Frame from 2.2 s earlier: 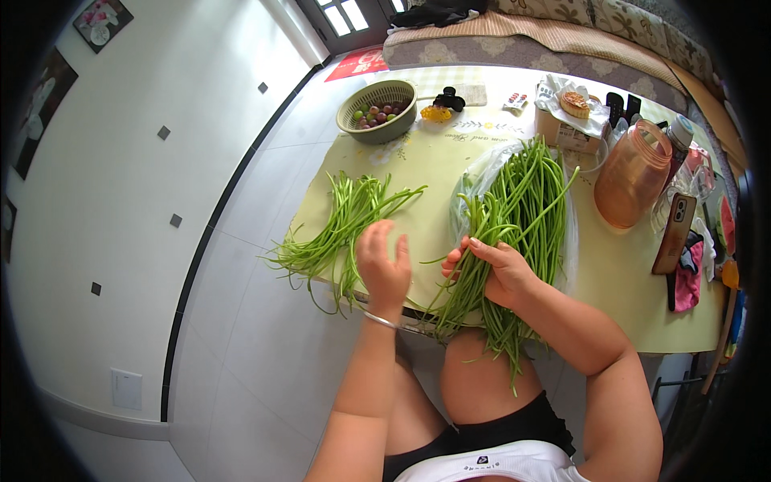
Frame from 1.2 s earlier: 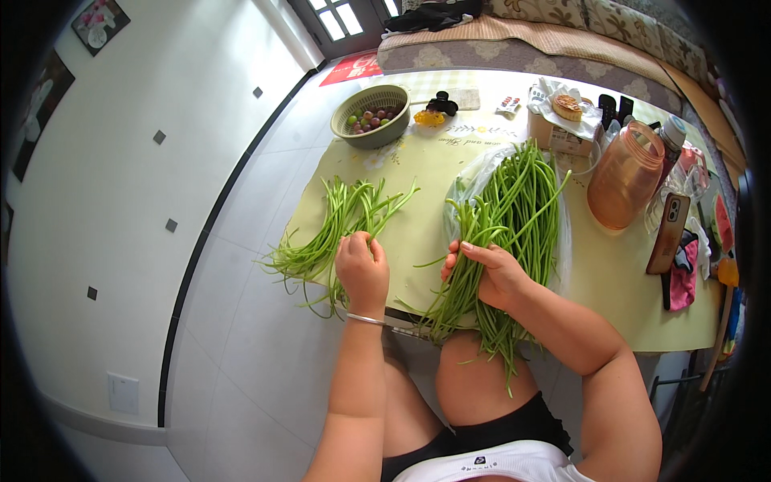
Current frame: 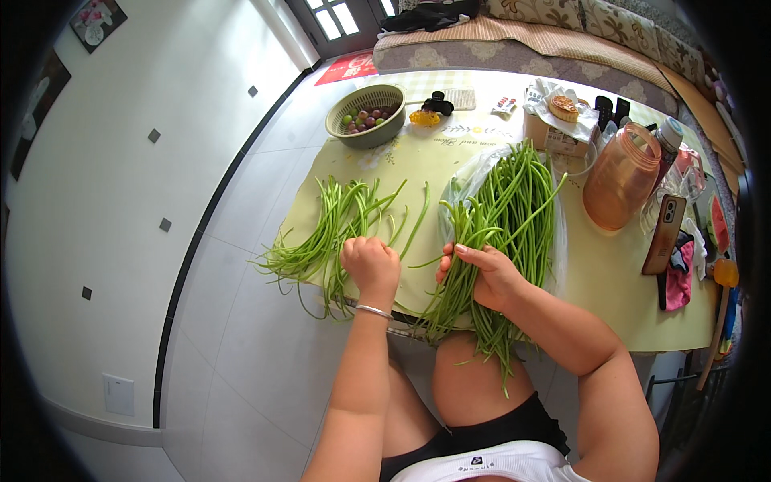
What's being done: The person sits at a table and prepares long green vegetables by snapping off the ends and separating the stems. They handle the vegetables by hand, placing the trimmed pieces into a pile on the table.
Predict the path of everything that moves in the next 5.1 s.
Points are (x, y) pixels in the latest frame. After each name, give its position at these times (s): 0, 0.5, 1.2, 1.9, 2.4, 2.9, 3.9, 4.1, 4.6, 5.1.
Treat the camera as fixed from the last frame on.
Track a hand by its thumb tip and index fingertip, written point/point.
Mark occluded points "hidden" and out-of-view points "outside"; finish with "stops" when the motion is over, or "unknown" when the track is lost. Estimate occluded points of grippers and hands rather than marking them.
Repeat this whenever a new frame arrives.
left hand: (383, 249)/(382, 250) (397, 238)/(395, 237) (403, 248)/(401, 250) (400, 253)/(398, 256) (411, 243)/(407, 245) (408, 251)/(401, 253) (436, 279)/(430, 280) (446, 286)/(437, 283) (425, 251)/(407, 244) (401, 247)/(398, 246)

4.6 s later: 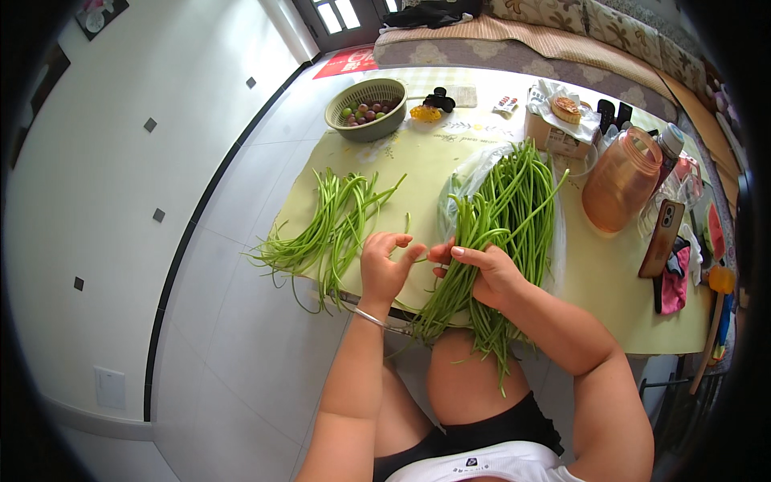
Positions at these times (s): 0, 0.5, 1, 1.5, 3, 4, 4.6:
pale curved green stem: (406, 229) (404, 231) (412, 248) (403, 243) stops
left hand: (422, 247)/(404, 240) (398, 242)/(395, 241) (403, 253)/(395, 249) (367, 246)/(364, 247) (379, 242)/(367, 248) (441, 271)/(437, 271) (363, 240)/(357, 240)

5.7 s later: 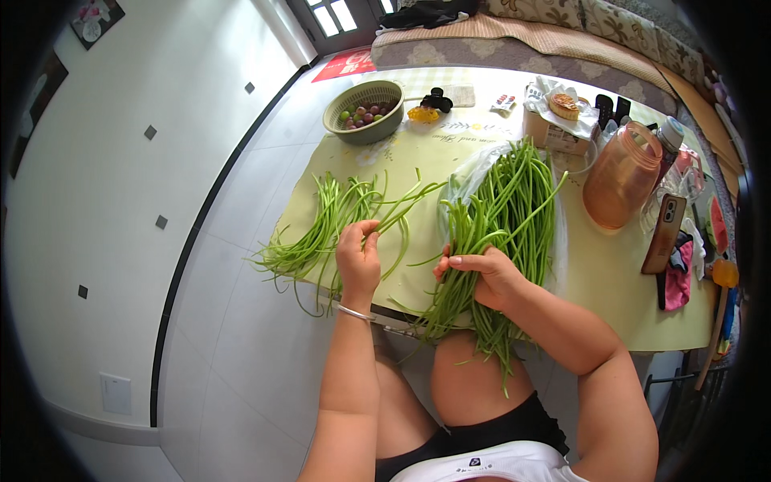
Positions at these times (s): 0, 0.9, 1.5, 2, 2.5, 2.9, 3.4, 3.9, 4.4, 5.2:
left hand: (376, 234)/(376, 226) (427, 272)/(432, 265) (388, 261)/(382, 258) (443, 263)/(438, 260) (371, 243)/(373, 232) (378, 245)/(376, 234) (408, 223)/(407, 213) (411, 208)/(411, 202) (398, 228)/(399, 211) (453, 255)/(454, 243)
right hand: (454, 259)/(446, 252) (464, 240)/(453, 222) (459, 244)/(453, 234) (459, 247)/(449, 237) (460, 247)/(455, 240) (460, 247)/(455, 240) (461, 247)/(456, 241) (461, 248)/(455, 242) (459, 250)/(453, 237) (462, 243)/(446, 237)

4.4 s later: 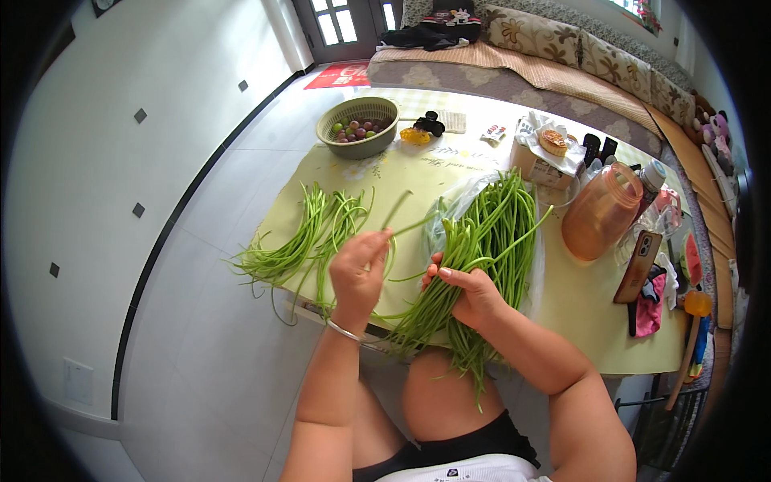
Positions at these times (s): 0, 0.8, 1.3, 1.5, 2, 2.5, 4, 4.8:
left hand: (384, 245)/(388, 228) (436, 275)/(438, 263) (346, 262)/(319, 236) (329, 257)/(308, 237) (408, 290)/(414, 279) (333, 248)/(322, 235) (423, 293)/(430, 288) (344, 251)/(332, 244)
right hand: (442, 270)/(436, 258) (445, 265)/(430, 258) (450, 261)/(442, 262) (461, 258)/(452, 257) (455, 261)/(445, 262) (448, 265)/(439, 265) (446, 262)/(431, 262) (445, 269)/(429, 259)

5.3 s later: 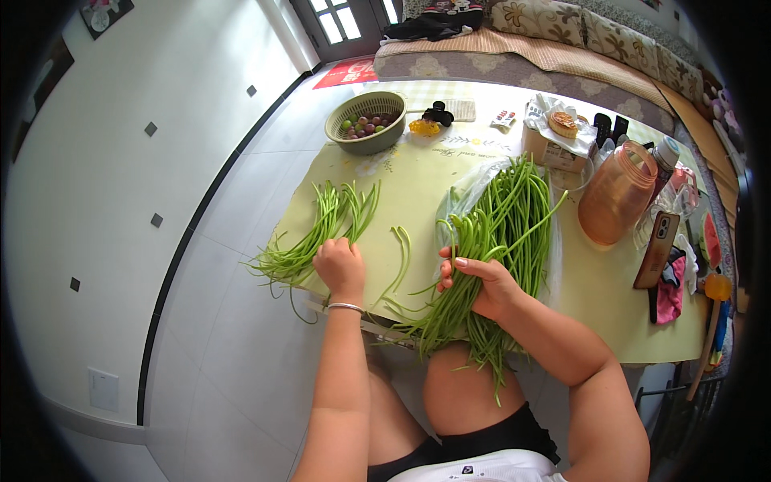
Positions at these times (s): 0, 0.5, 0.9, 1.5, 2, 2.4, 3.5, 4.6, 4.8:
small handful of green stems: (360, 223) (360, 223) (360, 223) (360, 223) (357, 229) (363, 244) (367, 248) (425, 269) (430, 271)
left hand: (352, 246)/(347, 245) (342, 241)/(337, 241) (342, 240)/(338, 239) (425, 312)/(423, 306) (357, 248)/(347, 230) (362, 253)/(355, 250) (369, 260)/(375, 252) (422, 290)/(430, 285) (424, 292)/(432, 290)

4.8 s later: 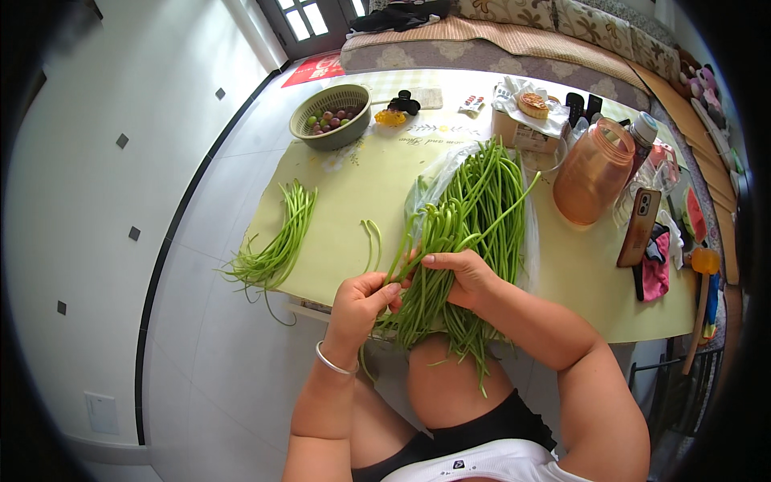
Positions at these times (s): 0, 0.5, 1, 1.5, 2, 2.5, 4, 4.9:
small handful of green stems: (396, 265) (397, 266) (402, 258) (415, 261) hidden hidden hidden hidden
thin green stem: hidden hidden hidden hidden hidden hidden (324, 239) (341, 296)
left hand: (397, 286)/(405, 283) (400, 283)/(406, 285) (397, 277)/(397, 279) (410, 285)/(401, 295) (380, 254)/(370, 253) (290, 247)/(286, 240) (318, 253)/(314, 251) (297, 250)/(291, 243)

